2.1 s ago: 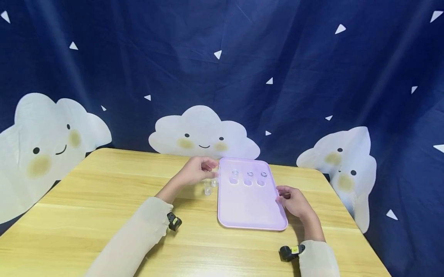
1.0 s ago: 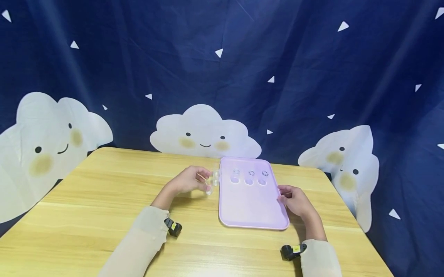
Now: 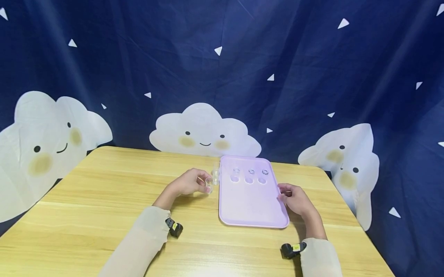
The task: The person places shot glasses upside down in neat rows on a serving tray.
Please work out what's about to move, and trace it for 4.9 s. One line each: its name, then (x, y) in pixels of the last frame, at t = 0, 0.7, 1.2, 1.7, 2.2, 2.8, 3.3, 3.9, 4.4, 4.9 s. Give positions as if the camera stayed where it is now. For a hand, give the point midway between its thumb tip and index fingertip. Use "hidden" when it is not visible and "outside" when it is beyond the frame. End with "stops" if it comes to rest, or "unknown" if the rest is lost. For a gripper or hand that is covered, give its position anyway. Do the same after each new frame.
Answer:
clear shot glass: (209, 185) (208, 185) (206, 181) (206, 174) (215, 165) (229, 161) (240, 163) (245, 167) (248, 170) (256, 177)
left hand: (209, 188) (208, 186) (207, 181) (207, 173) (215, 167) (230, 166) (242, 169) (247, 170) (253, 174) (259, 180)

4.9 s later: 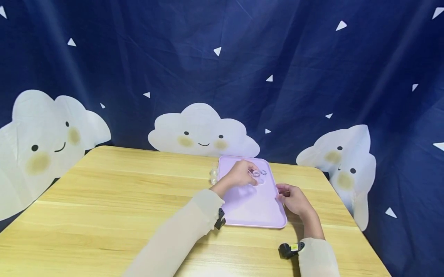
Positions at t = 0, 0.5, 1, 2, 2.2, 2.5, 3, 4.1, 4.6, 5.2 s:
clear shot glass: (255, 177) (263, 183) (265, 188) stops
left hand: (257, 180) (264, 186) (266, 192) (266, 187) (266, 182) (261, 175) (243, 168) (212, 172) (210, 176) (213, 181)

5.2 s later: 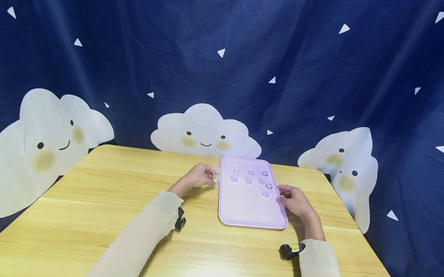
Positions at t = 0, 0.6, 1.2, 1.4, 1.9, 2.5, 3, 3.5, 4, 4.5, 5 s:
clear shot glass: (216, 178) (216, 178) (217, 176) (218, 174) (223, 174) (231, 174) (234, 174) (231, 175) (235, 178) (245, 183) (250, 188)
left hand: (215, 181) (217, 181) (218, 180) (218, 179) (222, 178) (229, 177) (233, 176) (234, 177) (239, 179) (247, 183) (252, 188)

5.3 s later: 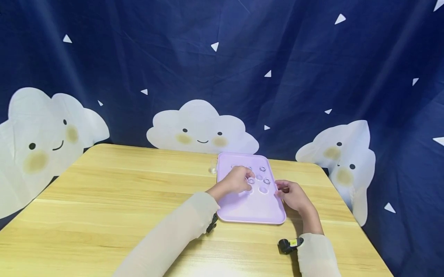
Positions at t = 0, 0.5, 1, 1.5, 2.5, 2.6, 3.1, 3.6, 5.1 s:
left hand: (252, 185) (252, 185) (249, 177) (233, 169) (212, 163) (212, 164) (211, 167) (212, 169) (213, 165)

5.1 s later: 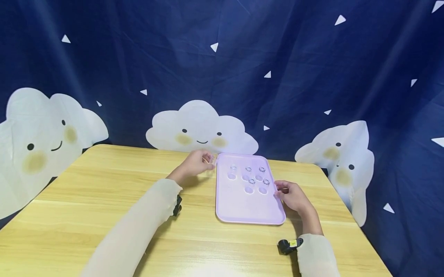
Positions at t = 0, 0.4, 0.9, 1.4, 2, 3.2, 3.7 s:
clear shot glass: (212, 162) (214, 162) (218, 163) (217, 167) (222, 174) (234, 184) (234, 184)
left hand: (212, 165) (213, 165) (217, 166) (219, 168) (224, 172) (236, 183) (236, 183)

